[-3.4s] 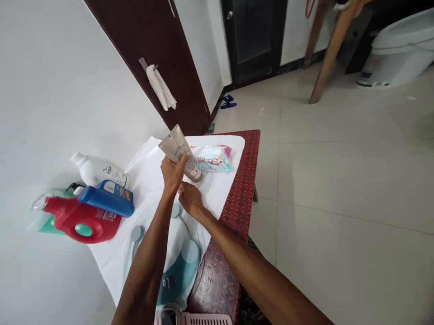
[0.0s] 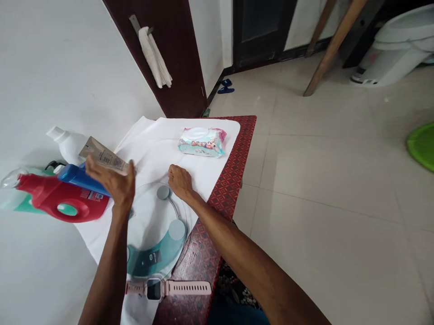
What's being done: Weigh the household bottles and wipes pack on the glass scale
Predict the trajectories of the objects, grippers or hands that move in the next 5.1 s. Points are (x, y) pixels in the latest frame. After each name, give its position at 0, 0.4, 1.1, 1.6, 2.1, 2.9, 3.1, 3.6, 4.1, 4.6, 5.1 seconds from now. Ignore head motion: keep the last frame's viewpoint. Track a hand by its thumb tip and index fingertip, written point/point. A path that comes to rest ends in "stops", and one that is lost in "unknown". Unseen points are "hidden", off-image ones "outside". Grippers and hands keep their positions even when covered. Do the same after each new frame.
beige squeeze tube: (106, 158) (106, 158) (106, 158) (106, 158) (106, 158) (106, 158) (106, 158) (106, 158) (122, 165) (114, 170) (130, 208)
colorful wet wipes pack: (202, 142) (202, 142) (148, 169) (138, 229) (133, 233) (105, 231) (93, 231) (97, 231) stops
left hand: (137, 161)/(101, 149) (200, 156)/(203, 122) (149, 187)/(131, 160) (133, 245)/(110, 217) (148, 291)/(114, 283) (146, 293)/(119, 281) (147, 291)/(121, 280) stops

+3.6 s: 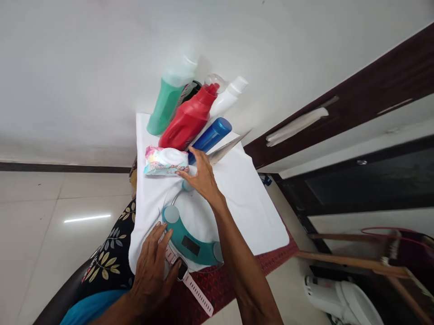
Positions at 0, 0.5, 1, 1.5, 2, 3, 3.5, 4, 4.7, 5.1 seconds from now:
beige squeeze tube: (227, 148) (227, 147) (255, 167) (241, 210) (236, 207) (323, 226) (321, 227) (325, 232) stops
colorful wet wipes pack: (166, 161) (168, 160) (168, 160) (168, 160) (168, 160) (168, 160) (168, 160) (168, 160) (163, 162) (196, 175)
right hand: (180, 169)/(186, 148) (226, 137)/(244, 135) (243, 161)/(264, 156) (230, 212)/(253, 193) (264, 258)/(254, 250) (281, 216)/(308, 229) (288, 218)/(308, 230) (273, 210)/(293, 210) (165, 171)/(168, 152) (198, 184)/(211, 167)

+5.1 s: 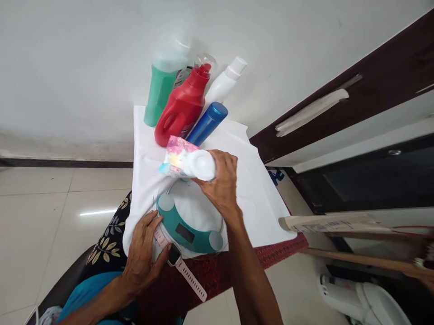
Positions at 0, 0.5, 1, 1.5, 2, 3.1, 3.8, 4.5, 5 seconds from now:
colorful wet wipes pack: (188, 162) (210, 200) (210, 201) (223, 194) (284, 199) (280, 207) stops
blue bottle: (206, 125) (206, 125) (206, 125) (206, 125) (206, 125) hidden (246, 180) (233, 197) (237, 195)
right hand: (189, 171)/(203, 153) (209, 213)/(231, 183) (230, 221)/(253, 203) (216, 201)/(238, 187) (285, 193)/(299, 198) unknown

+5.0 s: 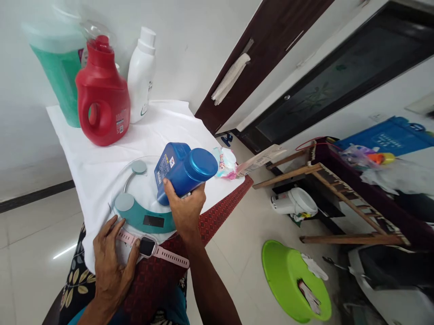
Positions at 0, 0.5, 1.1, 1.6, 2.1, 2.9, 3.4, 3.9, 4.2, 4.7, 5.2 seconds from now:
blue bottle: (182, 169) (212, 139) (220, 134) (224, 129) stops
red detergent bottle: (103, 95) (103, 95) (103, 95) (113, 100) (122, 105) (195, 154) (190, 162) (191, 161) (187, 156) (240, 143) (235, 150)
right hand: (163, 180)/(185, 172) (204, 138)/(219, 137) (214, 129)/(235, 128) unknown

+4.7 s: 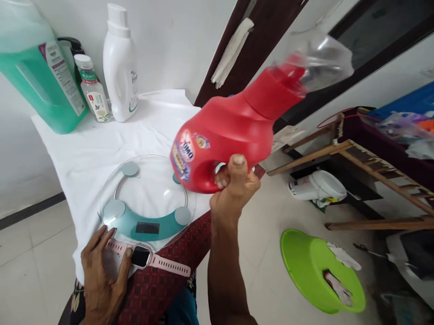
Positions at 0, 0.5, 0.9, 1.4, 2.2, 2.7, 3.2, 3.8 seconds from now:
white detergent bottle: (121, 67) (121, 67) (121, 67) (121, 67) (119, 73) (131, 108) (153, 154) (146, 150)
left hand: (128, 248)/(112, 228) (127, 248)/(113, 229) (126, 248)/(111, 230) (122, 175)/(103, 154) (127, 67)/(119, 74) (140, 111)/(107, 123) (171, 181)/(148, 200) (66, 211)/(84, 206)
right hand: (228, 154)/(227, 178) (237, 142)/(235, 164) (239, 164)/(241, 167) (208, 177)/(201, 190) (203, 172)/(198, 184) (206, 169)/(197, 179) stops

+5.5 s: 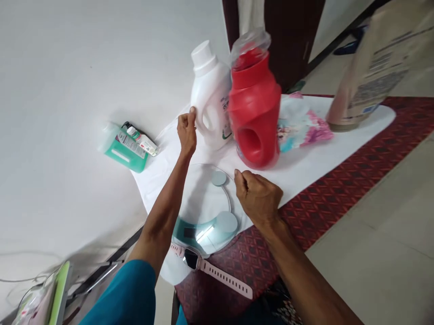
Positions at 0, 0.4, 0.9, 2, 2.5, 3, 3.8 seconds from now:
clear bottle of green liquid: (124, 148) (124, 148) (119, 152) (160, 180) (160, 174) (170, 142) (180, 111)
left hand: (187, 109)/(191, 121) (126, 152)/(106, 156) (117, 147)/(119, 157) (149, 186)/(141, 206) (114, 200)/(141, 187) unknown

